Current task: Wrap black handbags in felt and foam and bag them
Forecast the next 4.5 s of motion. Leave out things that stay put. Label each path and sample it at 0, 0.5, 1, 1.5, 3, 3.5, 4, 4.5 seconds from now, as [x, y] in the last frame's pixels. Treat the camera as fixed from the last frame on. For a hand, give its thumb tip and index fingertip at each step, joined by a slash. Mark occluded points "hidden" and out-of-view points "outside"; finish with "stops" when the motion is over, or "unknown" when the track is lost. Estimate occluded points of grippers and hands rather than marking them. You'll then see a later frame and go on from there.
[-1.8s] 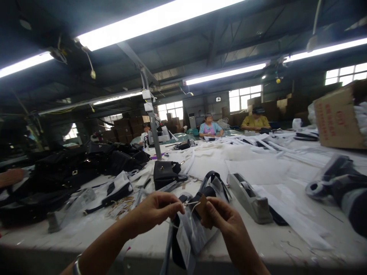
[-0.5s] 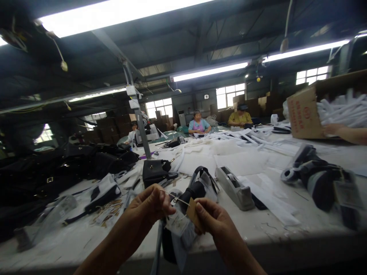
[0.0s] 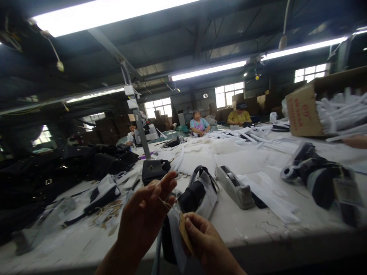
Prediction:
black handbag wrapped in white felt: [191, 210] [191, 210] [191, 210] [167, 210] [177, 217] stops
hang tags on a string: [185, 233] [183, 235] [221, 229] [198, 216] [182, 205] [181, 206] [168, 198] [169, 203]
left hand: [156, 187]/[154, 191] [169, 190]/[171, 196] [154, 192]/[158, 197] [172, 201]/[175, 204] [153, 197]/[152, 182] [158, 197]/[157, 181] [159, 199]/[159, 180] [162, 210]/[171, 185]
right hand: [186, 220]/[180, 225] [179, 228]/[183, 194] [195, 202]/[195, 211] [168, 200]/[175, 212] [175, 202]/[174, 199] [180, 207]/[177, 202] [167, 197]/[167, 191] [164, 202]/[161, 185]

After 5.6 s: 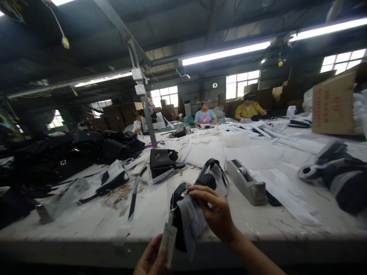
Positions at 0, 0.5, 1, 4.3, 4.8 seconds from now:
black handbag wrapped in white felt: [195, 204] [196, 202] [195, 199] [301, 179] [337, 182]
right hand: [198, 196]/[189, 195] [215, 207]/[217, 194] [219, 212]/[217, 201] [348, 187]/[319, 170] outside

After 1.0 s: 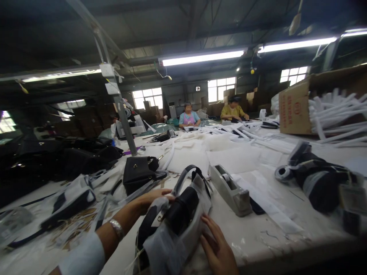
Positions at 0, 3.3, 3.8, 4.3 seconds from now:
black handbag wrapped in white felt: [175, 222] [285, 191] [314, 187] [294, 186]
right hand: [203, 235]/[201, 220] [333, 200]/[300, 178] outside/[366, 188] [321, 185]/[325, 173]

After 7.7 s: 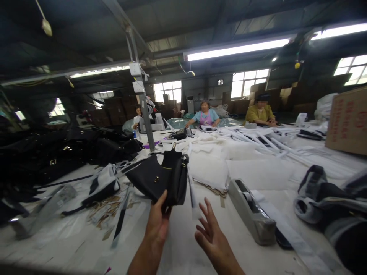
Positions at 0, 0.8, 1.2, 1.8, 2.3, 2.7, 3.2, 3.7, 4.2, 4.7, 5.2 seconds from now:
black handbag with gold clasp: [161, 178] [189, 222] [192, 222] [192, 225] [181, 242] [184, 246] [189, 236] [191, 238] stops
left hand: [166, 194]/[164, 189] [168, 243]/[186, 212] [182, 260]/[193, 224] [162, 212]/[159, 205] [149, 245]/[139, 224] unknown
right hand: [198, 230]/[206, 201] [213, 258]/[201, 226] [213, 254]/[201, 220] [222, 206]/[223, 201] [225, 242]/[225, 212] [230, 226]/[222, 223] [229, 230]/[220, 217] [230, 231]/[221, 219] [230, 230]/[222, 216] [231, 231]/[224, 220] [232, 232]/[226, 216]

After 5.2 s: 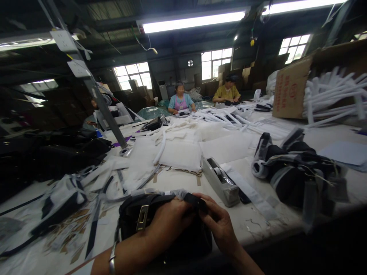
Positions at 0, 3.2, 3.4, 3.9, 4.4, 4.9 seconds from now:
black handbag with gold clasp: [165, 231] [166, 233] [165, 231] [167, 225] [164, 215] [165, 214]
left hand: [191, 216]/[196, 209] [196, 225]/[205, 220] [164, 249]/[179, 228] [127, 237]/[127, 221] [125, 229]/[122, 212] [152, 242]/[163, 211]
right hand: [201, 210]/[195, 198] [201, 209]/[197, 198] [200, 214]/[192, 195] [194, 211]/[203, 189] [193, 193]/[195, 182] [186, 232]/[169, 205]

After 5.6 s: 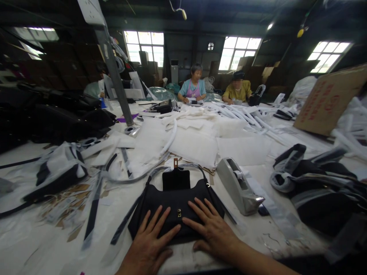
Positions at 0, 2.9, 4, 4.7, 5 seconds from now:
white felt sheet: hidden [221, 145] [172, 208] stops
left hand: [164, 244]/[178, 227] [169, 236]/[181, 225] [169, 251]/[180, 236] [163, 261]/[171, 241] [176, 221]/[184, 214]
right hand: [197, 251]/[183, 220] [204, 163]/[201, 163] [181, 217]/[171, 201] [174, 222]/[172, 201] [176, 220]/[174, 201]

